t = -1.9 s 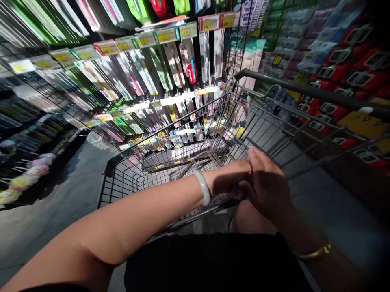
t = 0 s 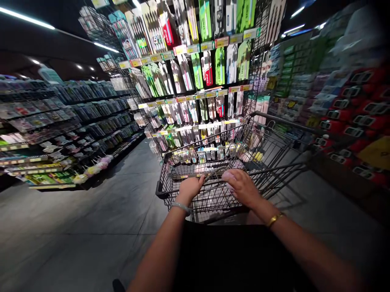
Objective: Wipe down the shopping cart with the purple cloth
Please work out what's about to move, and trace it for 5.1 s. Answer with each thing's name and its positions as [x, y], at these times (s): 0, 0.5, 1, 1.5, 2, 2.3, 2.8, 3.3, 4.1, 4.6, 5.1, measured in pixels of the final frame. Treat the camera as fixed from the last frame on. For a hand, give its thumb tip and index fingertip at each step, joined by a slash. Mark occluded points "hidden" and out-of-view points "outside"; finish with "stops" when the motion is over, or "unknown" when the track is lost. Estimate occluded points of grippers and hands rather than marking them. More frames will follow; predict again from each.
purple cloth: [229, 178] [232, 182] [257, 176] [262, 172] [249, 177] [256, 173] [232, 181] [208, 186] [211, 185] [215, 184] [222, 179]
left hand: [205, 176]/[198, 189] [198, 178]/[192, 190] [197, 177]/[192, 190] [196, 177]/[190, 191] [193, 180]/[188, 193] [193, 180]/[189, 192] [194, 179]/[190, 191] [193, 181]/[190, 189] [194, 181]/[191, 189] stops
right hand: [235, 186]/[226, 178] [242, 187]/[228, 182] [263, 179]/[253, 170] [269, 177]/[257, 171] [258, 186]/[247, 176] [252, 183]/[246, 173] [236, 186]/[228, 176] [212, 192]/[205, 182] [207, 187]/[209, 183] [215, 185]/[214, 179] [216, 180]/[220, 179]

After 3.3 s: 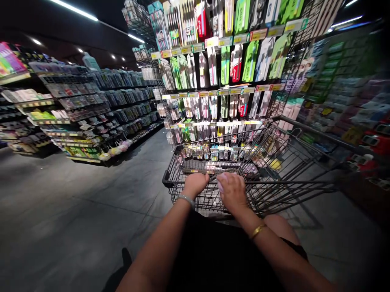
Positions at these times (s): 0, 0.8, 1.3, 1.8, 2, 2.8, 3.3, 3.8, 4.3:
purple cloth: [222, 182] [225, 182] [230, 182] [238, 178] [215, 182] [214, 178] [229, 178] [237, 179] [231, 181]
dark wire shopping cart: [239, 169] [240, 169] [241, 170] [243, 171] [243, 171] [240, 171] [247, 173] [255, 171] [263, 172]
left hand: [207, 174]/[202, 182] [208, 175]/[204, 182] [209, 176]/[205, 182] [208, 176]/[206, 182] [208, 177]/[206, 181] [208, 177]/[207, 180] [209, 177]/[202, 184] [215, 182]/[210, 186] [214, 185]/[214, 192]
right hand: [225, 189]/[220, 178] [221, 183]/[223, 180] [229, 183]/[229, 177] [231, 178]/[235, 178] [216, 181]/[217, 178] [217, 177]/[220, 180] [226, 178]/[230, 179] [225, 181]/[227, 181] [223, 178]/[222, 182]

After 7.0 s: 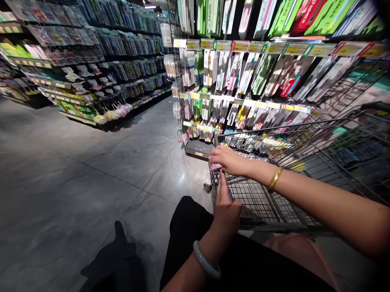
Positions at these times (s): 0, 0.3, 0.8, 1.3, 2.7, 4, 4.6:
purple cloth: [215, 165] [210, 143] [212, 138] [221, 132] [232, 134] [249, 130] [251, 129]
dark wire shopping cart: [289, 178] [288, 177] [285, 175] [286, 174] [274, 182] [269, 179] [257, 179]
left hand: [237, 203]/[221, 174] [234, 202]/[220, 173] [229, 209]/[216, 177] [227, 148]/[218, 128] [218, 142]/[218, 136] [216, 141]/[217, 135] [212, 139]/[213, 132]
right hand: [216, 165]/[210, 167] [213, 145]/[207, 142] [212, 136]/[208, 132] [224, 131]/[221, 130] [238, 136]/[231, 131] [258, 127]/[252, 124] [260, 130]/[253, 125]

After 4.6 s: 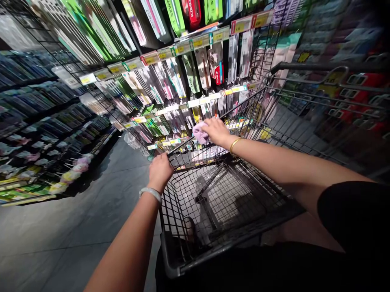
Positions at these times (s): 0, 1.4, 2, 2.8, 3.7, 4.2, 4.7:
purple cloth: [201, 133] [200, 140] [223, 126] [236, 103] [245, 96] [246, 106] [240, 113]
dark wire shopping cart: [229, 178] [231, 176] [231, 178] [229, 175] [233, 165] stops
left hand: [167, 164]/[168, 155] [199, 143]/[192, 136] [197, 144]/[191, 136] [196, 143]/[192, 135] [228, 123]/[222, 107] [224, 124]/[221, 109] [223, 124]/[221, 109]
right hand: [208, 131]/[201, 129] [204, 140]/[199, 142] [228, 126]/[225, 124] [242, 101]/[242, 99] [251, 98]/[247, 95] [246, 105]/[248, 99] [237, 113]/[237, 109]

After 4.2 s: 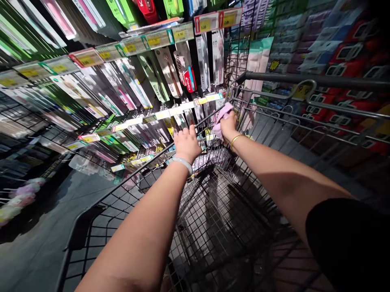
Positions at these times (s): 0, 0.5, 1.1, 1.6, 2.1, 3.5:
purple cloth: [222, 119] [216, 128] [235, 115] [256, 133] [294, 144] outside
dark wire shopping cart: [210, 199] [210, 200] [216, 201] [222, 202] [235, 243] outside
left hand: [196, 145]/[192, 127] [196, 145]/[191, 127] [209, 142]/[199, 123] outside/[354, 186] [379, 239]/[357, 228] outside
right hand: [222, 119]/[224, 112] [212, 128]/[213, 122] [243, 119]/[240, 123] [264, 131]/[263, 134] [315, 149]/[306, 149] outside

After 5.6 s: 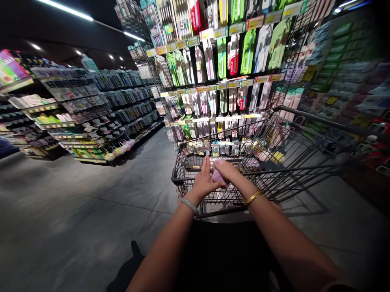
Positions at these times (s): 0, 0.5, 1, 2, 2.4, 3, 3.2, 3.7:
purple cloth: hidden [213, 170] [224, 179] [214, 178] [208, 177] [197, 177] [203, 176] [201, 184]
left hand: [225, 184]/[209, 157] [212, 163]/[203, 151] [225, 183]/[227, 167] [215, 179]/[215, 170] [208, 177]/[204, 177] [198, 181]/[195, 180] [204, 177]/[198, 179] [206, 189]/[204, 179]

